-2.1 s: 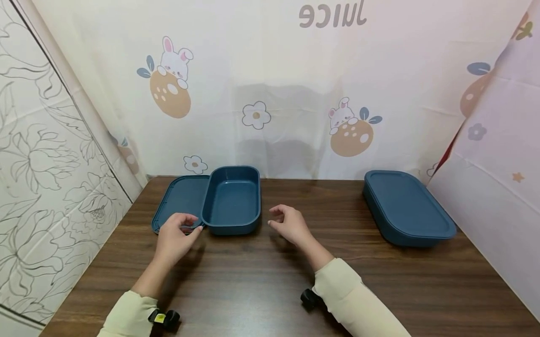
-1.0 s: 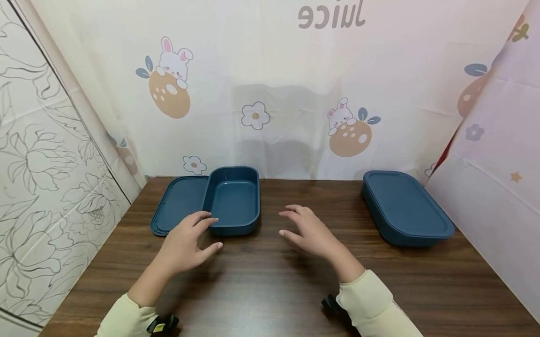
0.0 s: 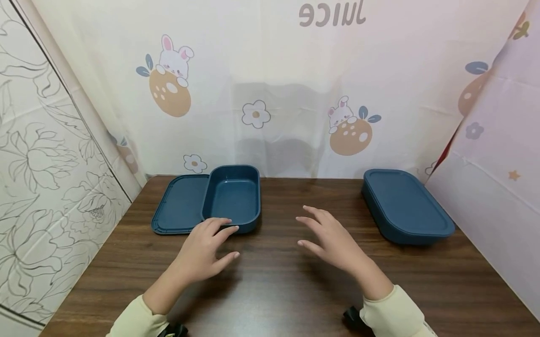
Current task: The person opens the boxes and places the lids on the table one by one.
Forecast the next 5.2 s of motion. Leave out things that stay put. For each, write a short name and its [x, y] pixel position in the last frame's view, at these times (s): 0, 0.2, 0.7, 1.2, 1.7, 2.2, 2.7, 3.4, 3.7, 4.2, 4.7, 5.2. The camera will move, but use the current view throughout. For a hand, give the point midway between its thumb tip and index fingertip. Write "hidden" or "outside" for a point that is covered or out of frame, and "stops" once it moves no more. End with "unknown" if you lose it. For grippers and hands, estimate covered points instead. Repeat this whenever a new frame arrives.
left hand: [245, 243] [248, 243] [259, 242] [269, 239] [280, 236] [295, 239] [304, 240] [322, 240] [330, 242] [341, 244] [352, 246] [357, 240]
right hand: [306, 233] [312, 235] [324, 238] [338, 237] [354, 236] [366, 238] [383, 239] [406, 240] [417, 238] [441, 233] [455, 228] [458, 227]

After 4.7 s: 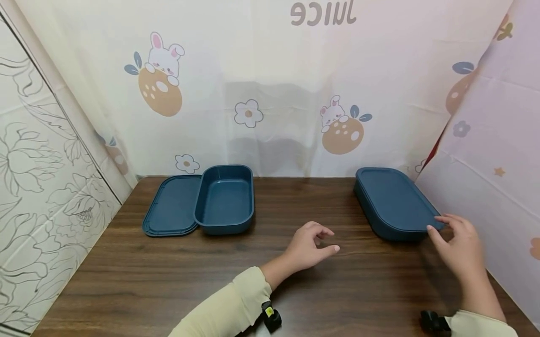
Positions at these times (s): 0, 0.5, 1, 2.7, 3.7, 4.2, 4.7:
large blue box lid: [397, 198] [397, 198] [397, 198] [386, 205] [385, 208] stops
large blue box base: [394, 213] [394, 213] [394, 213] [383, 219] [382, 222] stops
left hand: [345, 243] [350, 237] [349, 233] [364, 216] stops
right hand: [444, 224] [447, 223] [448, 219] [432, 216] [427, 220] [426, 219] unknown

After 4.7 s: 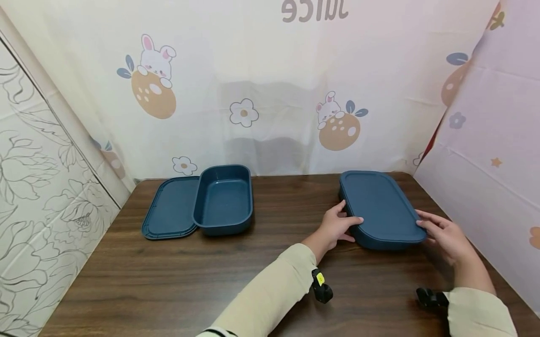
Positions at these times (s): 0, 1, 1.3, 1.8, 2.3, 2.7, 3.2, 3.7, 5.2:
large blue box lid: [381, 205] [371, 206] [369, 207] [365, 209] [358, 210] [355, 211] [348, 214] [343, 214] [330, 220]
large blue box base: [379, 219] [370, 220] [368, 221] [363, 223] [357, 224] [353, 225] [348, 227] [343, 227] [330, 232]
left hand: [364, 210] [353, 210] [350, 211] [344, 213] [337, 214] [333, 215] [326, 218] [321, 218] [309, 225]

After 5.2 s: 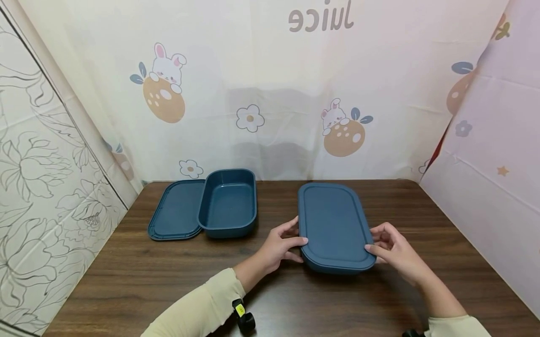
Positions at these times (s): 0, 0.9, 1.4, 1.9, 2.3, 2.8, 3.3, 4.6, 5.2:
large blue box lid: [334, 225] [323, 229] [317, 230] [309, 232] [304, 234] stops
large blue box base: [333, 237] [323, 241] [316, 243] [310, 243] [304, 245] stops
left hand: [313, 229] [301, 234] [294, 236] [286, 238] [281, 239] [278, 240] [278, 239] [270, 248] [274, 248]
right hand: [377, 242] [365, 245] [358, 245] [351, 246] [345, 247] [342, 248] [342, 247] [343, 248] [328, 251]

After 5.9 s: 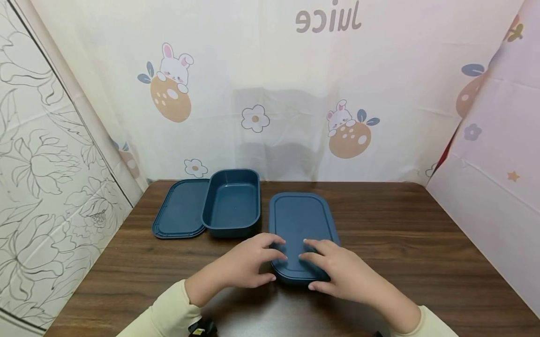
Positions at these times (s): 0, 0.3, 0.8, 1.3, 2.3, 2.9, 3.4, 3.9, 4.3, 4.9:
large blue box lid: [305, 235] [305, 235] [304, 234] [304, 234] [304, 233] [306, 231] [306, 229] [308, 227] [309, 225] [315, 223]
left hand: [289, 270] [290, 273] [290, 274] [289, 272] [288, 269] [291, 265] [287, 257] [283, 252] [280, 252] [275, 254]
right hand: [313, 274] [314, 277] [317, 281] [316, 279] [315, 277] [316, 269] [321, 264] [327, 262] [331, 260] [346, 258]

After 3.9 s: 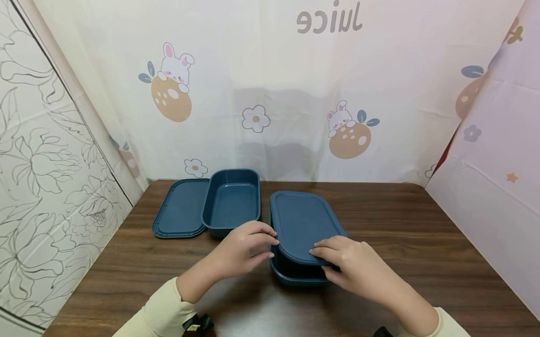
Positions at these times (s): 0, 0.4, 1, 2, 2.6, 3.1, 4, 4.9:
large blue box lid: [308, 227] [309, 225] [316, 223] [321, 224] [324, 219] [331, 214] [343, 207] [355, 204]
left hand: [284, 252] [280, 252] [275, 253] [274, 247] [277, 247] stops
right hand: [327, 262] [332, 260] [346, 258] [360, 262] [363, 256] [370, 253] [385, 245] [394, 239]

